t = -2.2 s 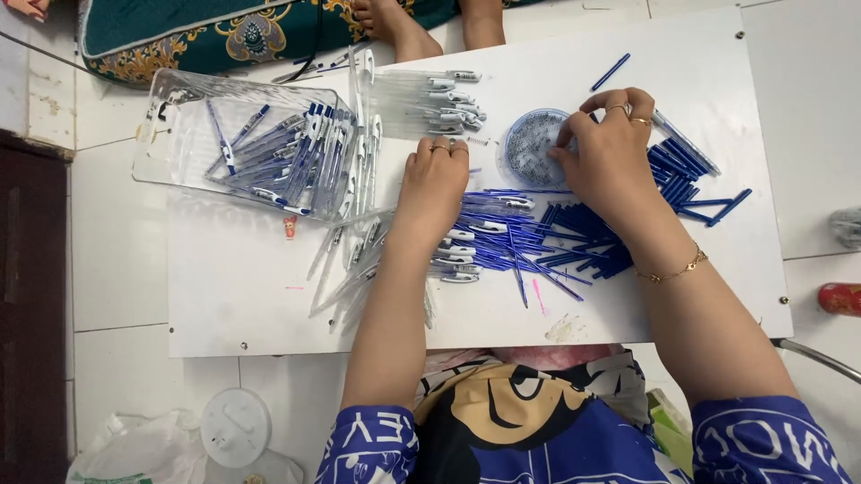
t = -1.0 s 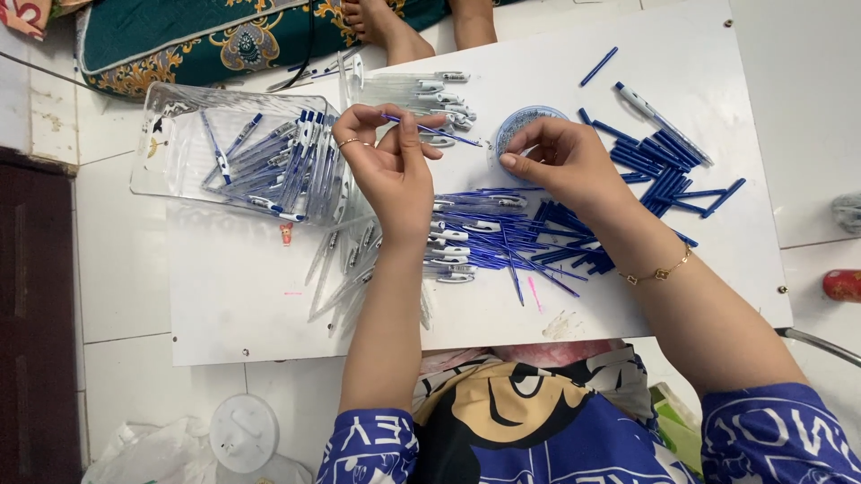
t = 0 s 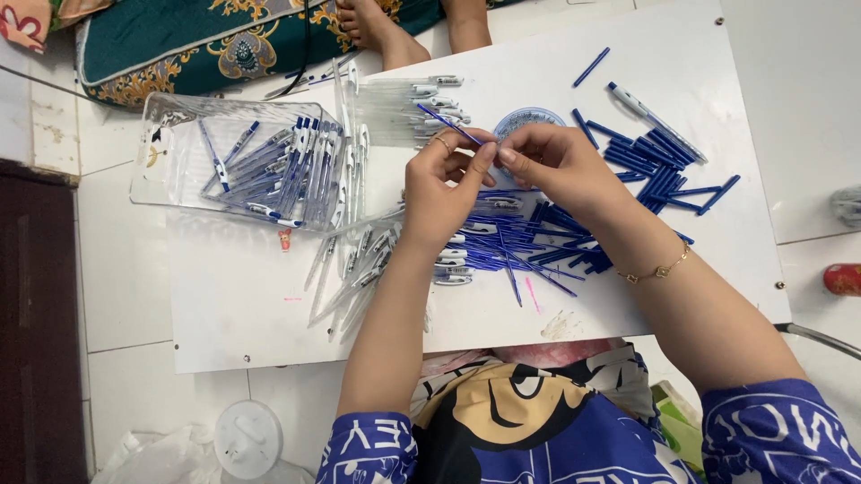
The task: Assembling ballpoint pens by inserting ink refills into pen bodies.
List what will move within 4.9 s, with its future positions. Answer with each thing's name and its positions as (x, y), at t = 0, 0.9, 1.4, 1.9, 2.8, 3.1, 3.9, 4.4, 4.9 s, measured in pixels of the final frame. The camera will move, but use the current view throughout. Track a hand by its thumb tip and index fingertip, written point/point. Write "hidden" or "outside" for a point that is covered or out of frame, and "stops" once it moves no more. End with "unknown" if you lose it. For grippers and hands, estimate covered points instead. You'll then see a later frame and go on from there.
thin blue ink refill: (455, 126) (466, 132) (485, 129) (497, 129) (501, 128) (503, 128) (501, 104) stops
dark blue plastic tube: (584, 128) (580, 129) (562, 116) (559, 98) (555, 99) (548, 111) (556, 91) (561, 88) (567, 86)
left hand: (494, 148)/(493, 142) (480, 150)/(466, 148) (472, 152)/(462, 148) (470, 152)/(462, 147) (467, 152)/(464, 146) (473, 146)/(469, 135) (422, 141)/(427, 126) (431, 125)/(433, 118) (428, 127)/(439, 119)
right hand: (500, 156)/(497, 158) (603, 142)/(604, 132) (566, 106)/(557, 84) (564, 94)/(558, 86) (557, 98)/(556, 87) (546, 110)/(549, 104) (576, 83)/(573, 82) (581, 81)/(579, 77) (582, 80)/(584, 78)

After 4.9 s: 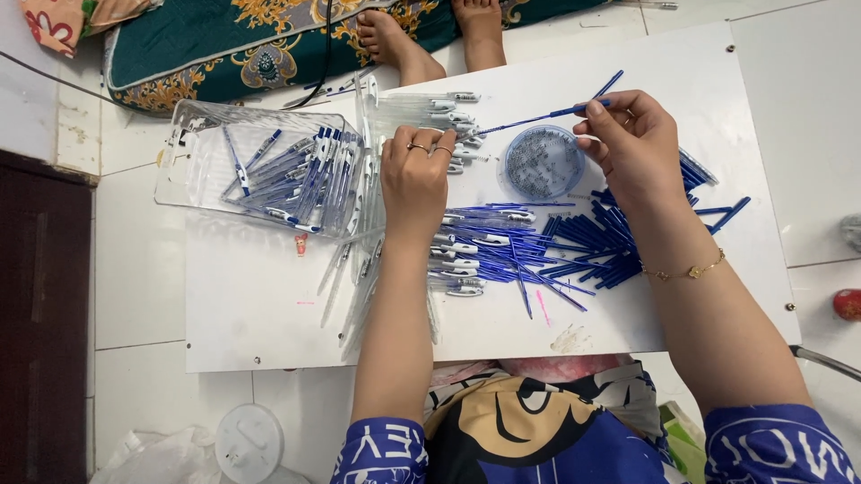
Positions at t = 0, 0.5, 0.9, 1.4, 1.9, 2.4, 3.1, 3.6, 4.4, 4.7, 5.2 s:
dark blue plastic tube: (580, 108) (583, 105) (578, 109) (530, 150) hidden hidden hidden hidden hidden hidden hidden
clear pen barrel with white clip: (430, 138) (433, 138) (433, 140) (480, 157) (307, 128) hidden hidden hidden hidden hidden hidden
left hand: (443, 141)/(456, 134) (446, 152)/(456, 132) (443, 155)/(453, 133) (496, 150)/(507, 151) (321, 129)/(316, 118) (397, 145)/(396, 128) (452, 170)/(458, 158) (455, 167)/(465, 157) (468, 162)/(474, 162) (472, 159)/(478, 153) (459, 150)/(471, 133)
right hand: (594, 103)/(596, 100) (597, 103)/(598, 102) (591, 107)/(593, 103) (534, 157)/(531, 143) (539, 145)/(538, 139) (544, 175)/(540, 155) (548, 173)/(541, 164) (548, 171)/(542, 163) (527, 240)/(504, 231) (521, 248)/(501, 233) (597, 112)/(601, 113)

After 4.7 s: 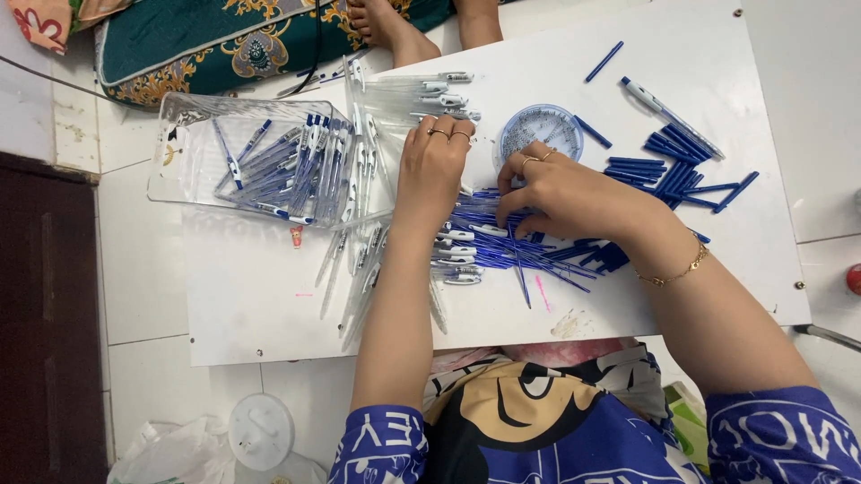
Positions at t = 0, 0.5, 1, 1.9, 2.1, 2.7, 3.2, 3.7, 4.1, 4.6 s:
thin blue ink refill: hidden (541, 99) (524, 108) (520, 118) (520, 119) (524, 124) (514, 110) (515, 120) stops
dark blue plastic tube: (592, 130) (592, 130) (592, 130) hidden hidden hidden (586, 126) (594, 89) (585, 90) (571, 99)
left hand: (464, 142)/(470, 135) (449, 133)/(460, 114) (460, 127)/(464, 116) (478, 132)/(486, 122) (479, 132)/(487, 124) (483, 140)/(493, 121) (463, 139)/(479, 116) stops
right hand: (519, 233)/(497, 218) (593, 85)/(598, 86) (573, 94)/(583, 95) (557, 106)/(563, 108) (555, 108)/(563, 113) (558, 98)/(561, 126) (595, 135)/(592, 119) (597, 95)/(583, 91) (578, 94)/(581, 82) (561, 106)/(570, 93)

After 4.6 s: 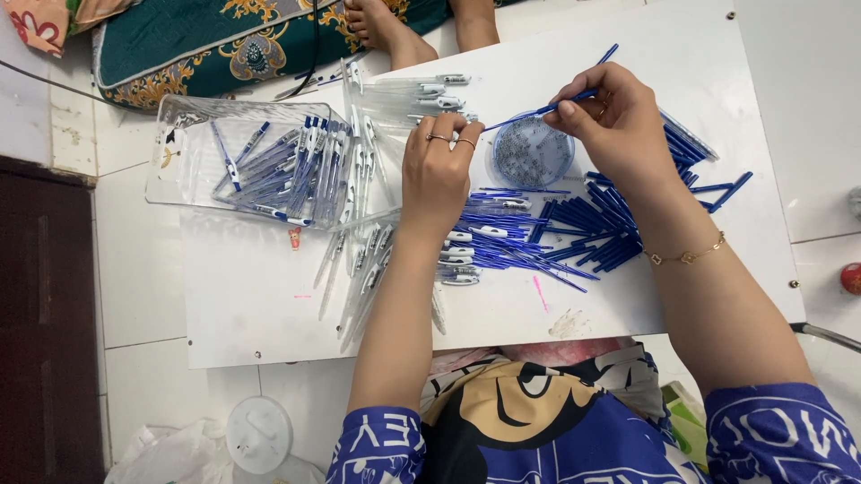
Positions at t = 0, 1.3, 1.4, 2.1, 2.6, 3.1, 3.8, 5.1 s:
dark blue plastic tube: (569, 101) (595, 87) (593, 88) (578, 99) (585, 93) (578, 98) (483, 121) hidden
left hand: (464, 138)/(478, 122) (442, 140)/(439, 129) (442, 138)/(440, 129) (441, 141)/(450, 136) (438, 138)/(440, 128) (444, 143)/(452, 138) (445, 129)/(444, 119) (514, 173)/(515, 157)
right hand: (559, 107)/(568, 95) (590, 89)/(592, 78) (588, 90)/(590, 78) (572, 105)/(578, 91) (578, 98)/(585, 87) (572, 106)/(579, 94) (519, 171)/(525, 66) (545, 157)/(543, 148)

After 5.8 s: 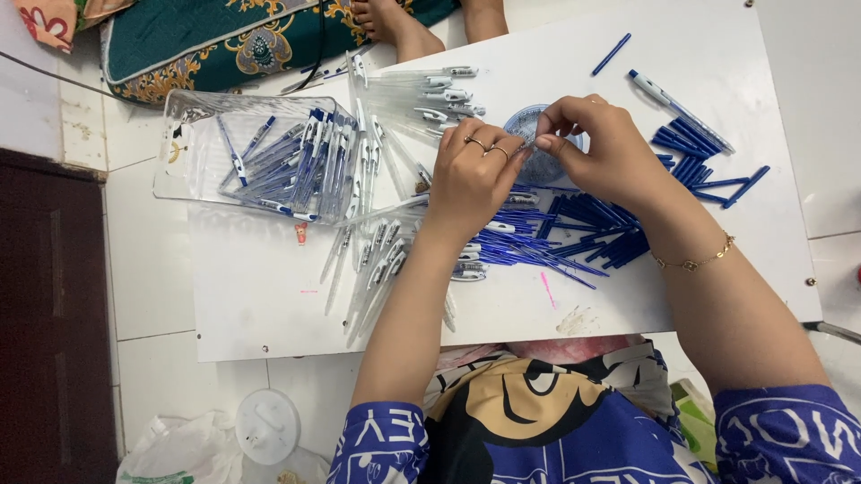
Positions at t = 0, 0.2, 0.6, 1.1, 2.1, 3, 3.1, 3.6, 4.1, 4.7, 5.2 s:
small metal spring: (530, 141) (532, 142) (527, 141) (528, 148) (528, 144) (525, 143) (525, 144) (527, 147) (521, 144) (517, 142) (493, 132)
left hand: (526, 149)/(523, 144) (524, 146)/(523, 143) (522, 145)/(518, 145) (524, 147)/(523, 148) (518, 152)/(522, 155) (523, 155)/(520, 146) (525, 152)/(518, 143) (530, 157)/(518, 151) (517, 149)/(516, 145) (512, 146)/(508, 165) (495, 138)/(494, 149)
right hand: (536, 141)/(540, 139) (534, 143)/(545, 138) (536, 144)/(549, 137) (536, 155)/(537, 146) (535, 147)/(549, 140) (539, 128)/(542, 150) (540, 122)/(539, 152) (529, 138)/(531, 154) (529, 153)/(532, 145) (530, 153)/(533, 143) (530, 141)/(538, 150)

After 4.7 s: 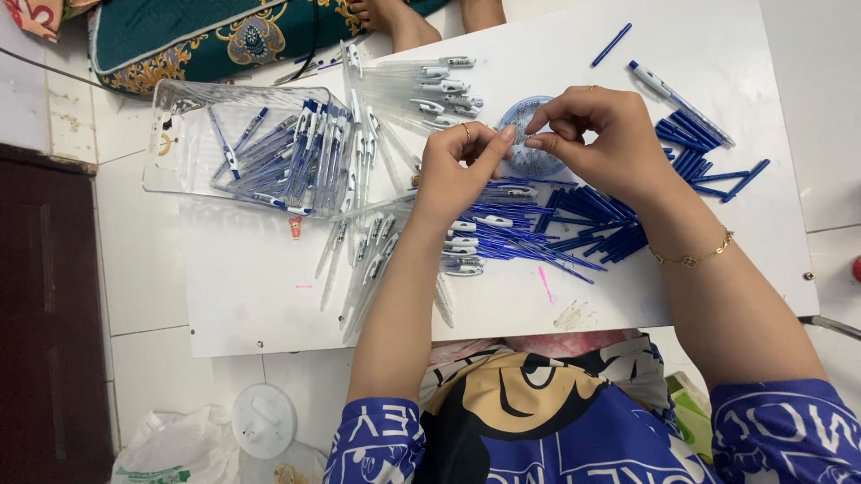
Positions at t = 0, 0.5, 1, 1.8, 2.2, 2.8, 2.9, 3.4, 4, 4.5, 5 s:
round blue dish of springs: (538, 136) (538, 136) (538, 136) (538, 136) (546, 135) (547, 134) (547, 135) (547, 135) (548, 134) (553, 123) (557, 119)
small metal spring: (517, 133) (492, 123) (458, 123) hidden hidden hidden hidden hidden hidden hidden hidden
left hand: (512, 137)/(507, 157) (494, 129)/(493, 140) (456, 133)/(454, 129) (463, 211)/(471, 187) (461, 203)/(469, 188) (466, 195)/(471, 186) (468, 199)/(474, 190) (468, 172)/(475, 163) (483, 176)/(496, 162) (470, 165)/(472, 144) (468, 172)/(464, 149)
right hand: (530, 144)/(533, 134) (530, 132)/(538, 141) (536, 128)/(533, 118) (549, 154)/(542, 139) (561, 136)/(554, 131) (560, 131)/(547, 126) (557, 131)/(542, 129) (546, 130)/(540, 129) (535, 161)/(526, 144) (526, 180)/(520, 164) (529, 181)/(521, 165)

